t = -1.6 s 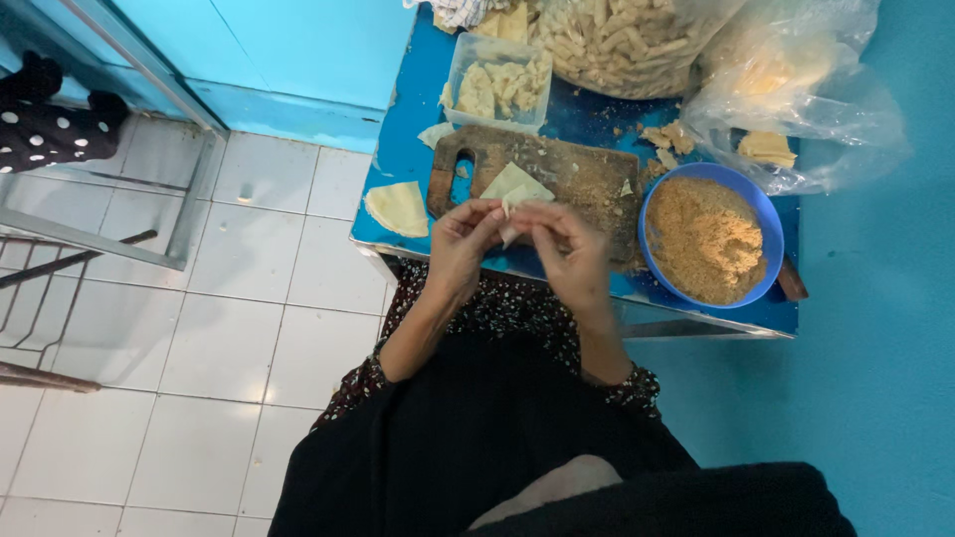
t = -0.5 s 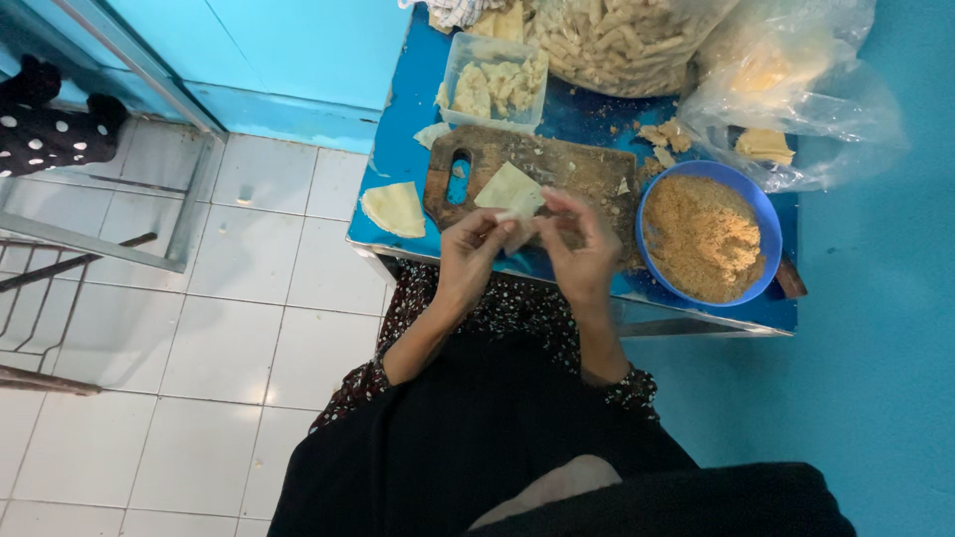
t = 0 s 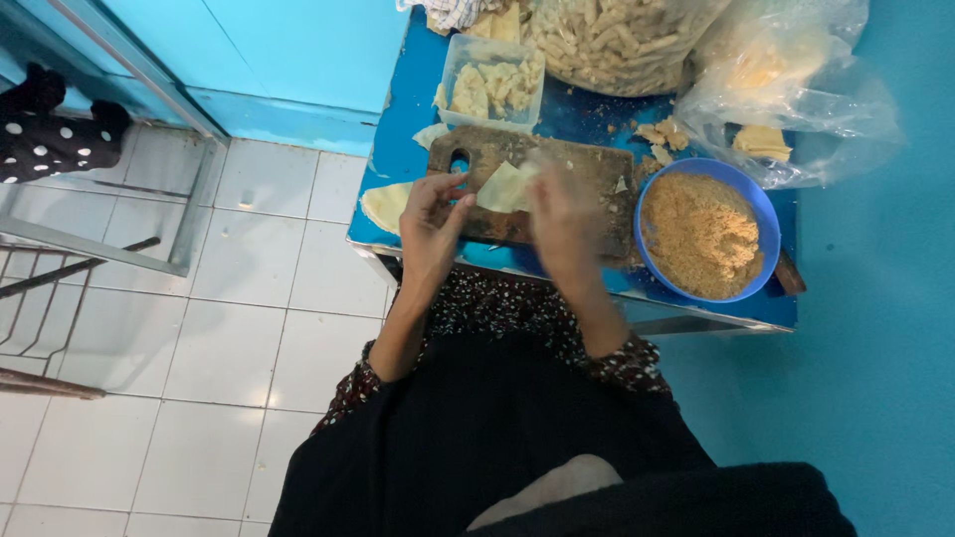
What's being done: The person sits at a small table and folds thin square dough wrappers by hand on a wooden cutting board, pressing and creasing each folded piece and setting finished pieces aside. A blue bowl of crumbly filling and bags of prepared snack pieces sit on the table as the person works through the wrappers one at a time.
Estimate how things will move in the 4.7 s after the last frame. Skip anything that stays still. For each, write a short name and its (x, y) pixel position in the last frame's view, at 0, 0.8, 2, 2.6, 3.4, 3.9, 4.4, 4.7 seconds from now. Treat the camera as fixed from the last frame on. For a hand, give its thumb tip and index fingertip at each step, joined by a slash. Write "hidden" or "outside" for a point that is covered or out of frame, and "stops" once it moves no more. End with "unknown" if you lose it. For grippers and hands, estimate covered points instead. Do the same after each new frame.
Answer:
thin pale dough wrapper: (525, 176) (503, 188) (500, 191) (509, 198) stops
left hand: (472, 200)/(462, 175) (476, 207)/(478, 199) (468, 199)/(471, 188) (471, 202)/(477, 192) (490, 220)/(491, 211) (488, 216)/(490, 197) (497, 218)/(489, 202) (493, 220)/(483, 202)
right hand: (532, 186)/(536, 158) (520, 207)/(522, 188) (515, 209)/(519, 182) (528, 190)/(532, 163) (506, 176)/(501, 156) (526, 193)/(525, 168) (504, 130)/(498, 94) (483, 131)/(475, 106)

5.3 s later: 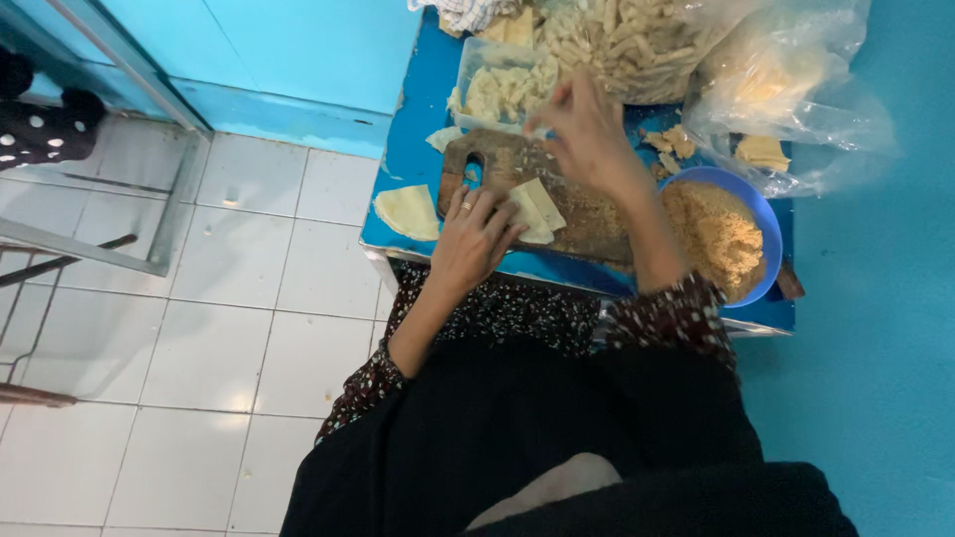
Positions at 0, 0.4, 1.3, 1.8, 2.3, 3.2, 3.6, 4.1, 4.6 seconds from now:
left hand: (522, 227)/(513, 208) (518, 224)/(509, 197) (538, 228)/(532, 208) (542, 223)/(530, 210) (522, 209)/(512, 196) (523, 208)/(518, 202) (526, 206)/(525, 196) (523, 211)/(517, 200) (515, 217)/(522, 211)
right hand: (541, 148)/(534, 136) (546, 207)/(519, 181) (723, 211)/(714, 172) (685, 257)/(689, 193) (680, 214)/(710, 183) (568, 233)/(579, 198) (557, 224)/(569, 196) (544, 221)/(552, 196) (548, 224)/(552, 207)

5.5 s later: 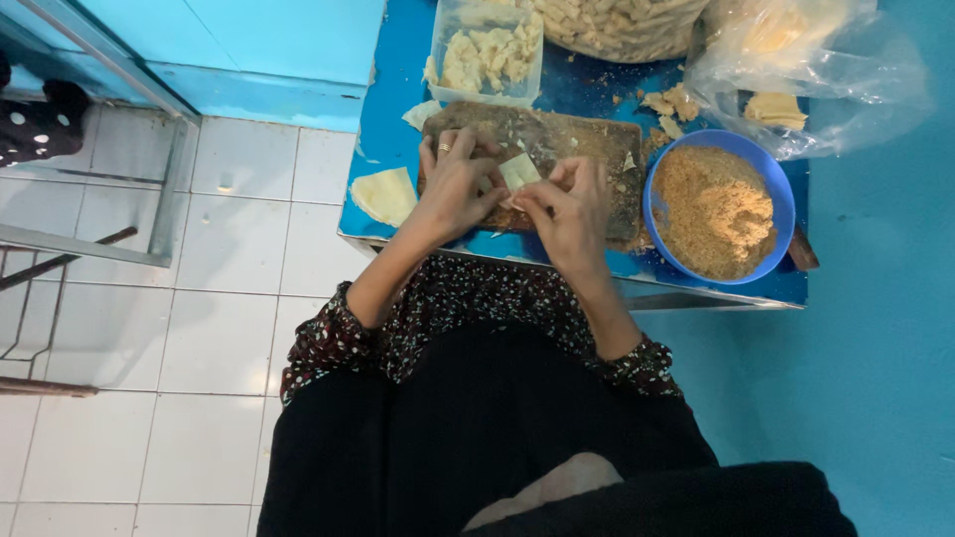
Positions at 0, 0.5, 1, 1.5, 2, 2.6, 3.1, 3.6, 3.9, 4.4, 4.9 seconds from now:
thin pale dough wrapper: (515, 186) (520, 183) (525, 176) (523, 169) (513, 161) (531, 177) (532, 216) (513, 212) (504, 216) (606, 89) hidden
left hand: (502, 197)/(498, 186) (503, 190)/(500, 188) (508, 197)/(507, 189) (511, 188)/(508, 178) (491, 165)/(502, 134) (487, 171)/(496, 156) (522, 221)/(518, 206) (501, 215)/(501, 203) (506, 225)/(504, 201) (475, 205)/(469, 176) (469, 200)/(458, 183)
right hand: (516, 202)/(524, 194) (518, 211)/(529, 193) (521, 192)/(534, 183) (524, 184)/(537, 174) (516, 160)/(529, 157) (532, 187)/(535, 174) (544, 208)/(532, 206) (528, 224)/(520, 203) (524, 225)/(522, 201) (651, 95)/(660, 74) (776, 46)/(776, 19)

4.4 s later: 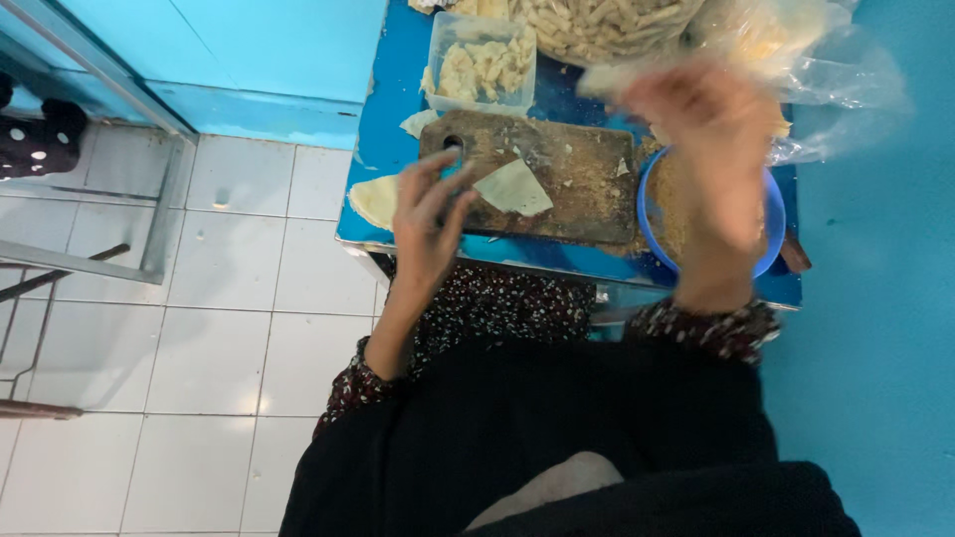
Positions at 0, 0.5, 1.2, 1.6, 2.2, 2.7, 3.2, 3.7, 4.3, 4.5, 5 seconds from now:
left hand: (475, 198)/(469, 168) (468, 197)/(457, 180) (497, 185)/(487, 185) (488, 194)/(475, 168) (484, 197)/(480, 175) (506, 200)/(513, 168) (497, 199)/(495, 184) stops
right hand: (645, 84)/(653, 63) (763, 33)/(761, 6) (687, 244)/(676, 194) (655, 215)/(679, 178) (546, 202)/(558, 181) (541, 208)/(548, 185) (521, 208)/(525, 191) (511, 225)/(522, 205) (519, 195)/(519, 185) (516, 201)/(524, 194) (521, 195)/(527, 193)

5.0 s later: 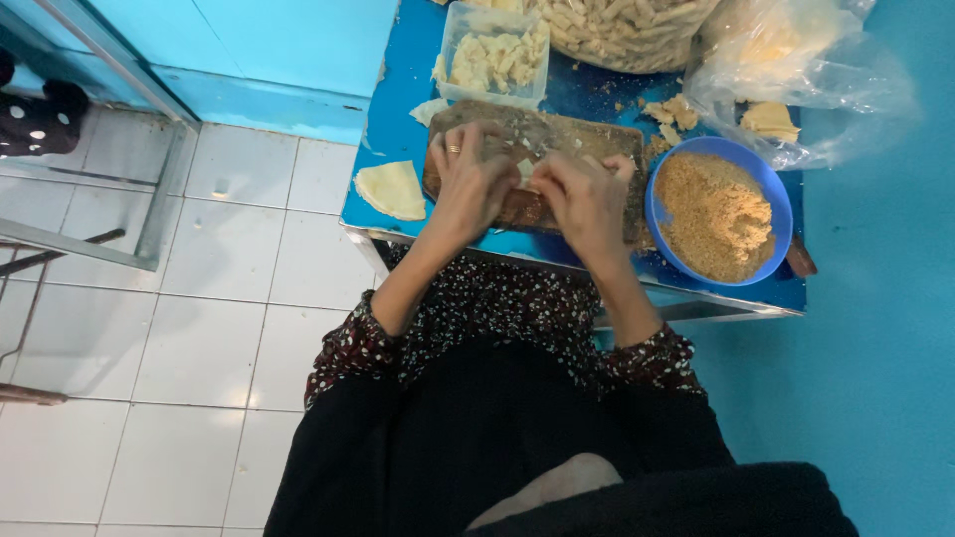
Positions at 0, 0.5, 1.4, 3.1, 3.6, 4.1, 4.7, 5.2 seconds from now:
small stack of dough wrappers: (389, 189) (389, 189) (389, 189) (394, 195) (429, 204) (600, 190) (512, 207) (518, 208)
left hand: (514, 184)/(512, 172) (515, 185)/(516, 175) (487, 169)/(505, 129) (378, 205)/(356, 181) (427, 221)/(406, 190) (463, 214)/(437, 175) (508, 206)/(511, 202) (509, 214)/(519, 209)
right hand: (533, 179)/(540, 178) (531, 183)/(544, 173) (528, 168)/(537, 155) unknown

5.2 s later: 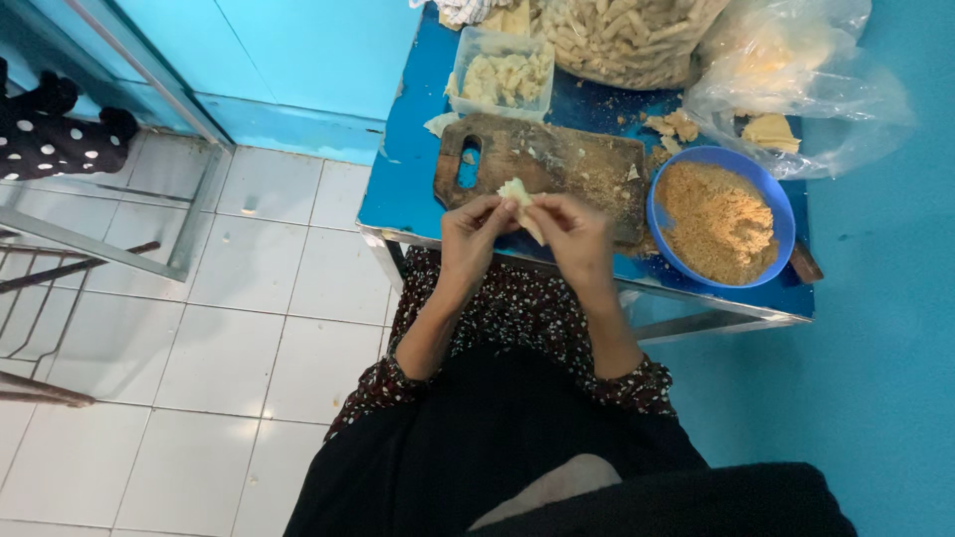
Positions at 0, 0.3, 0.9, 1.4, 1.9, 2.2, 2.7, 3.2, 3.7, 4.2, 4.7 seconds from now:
small stack of dough wrappers: (521, 206) (510, 205) (480, 201) (480, 206) (466, 195) (491, 194) (530, 192) (533, 189) (527, 188) stops
thin pale dough wrapper: hidden (558, 186) (524, 168) (524, 168) (524, 168) hidden hidden hidden hidden hidden hidden
thin pale dough wrapper: hidden hidden hidden (582, 171) (527, 175) (527, 177) hidden hidden hidden hidden hidden
left hand: (509, 203)/(518, 200) (483, 199)/(492, 198) (471, 201)/(475, 200) (459, 197)/(465, 196) (443, 190)/(449, 191) (467, 196)/(470, 193) (518, 198)/(511, 179) (518, 209)/(524, 189) (512, 211)/(517, 190) (509, 216)/(515, 198) (507, 216)/(515, 198)
right hand: (535, 209)/(538, 197) (579, 180)/(574, 178) (519, 200)/(522, 179) (595, 166)/(599, 160) (522, 199)/(520, 190) (541, 191)/(542, 164) (541, 191)/(556, 145) (564, 142)/(545, 103) (470, 117)/(474, 87) (461, 122)/(462, 94) (542, 130)/(535, 109)

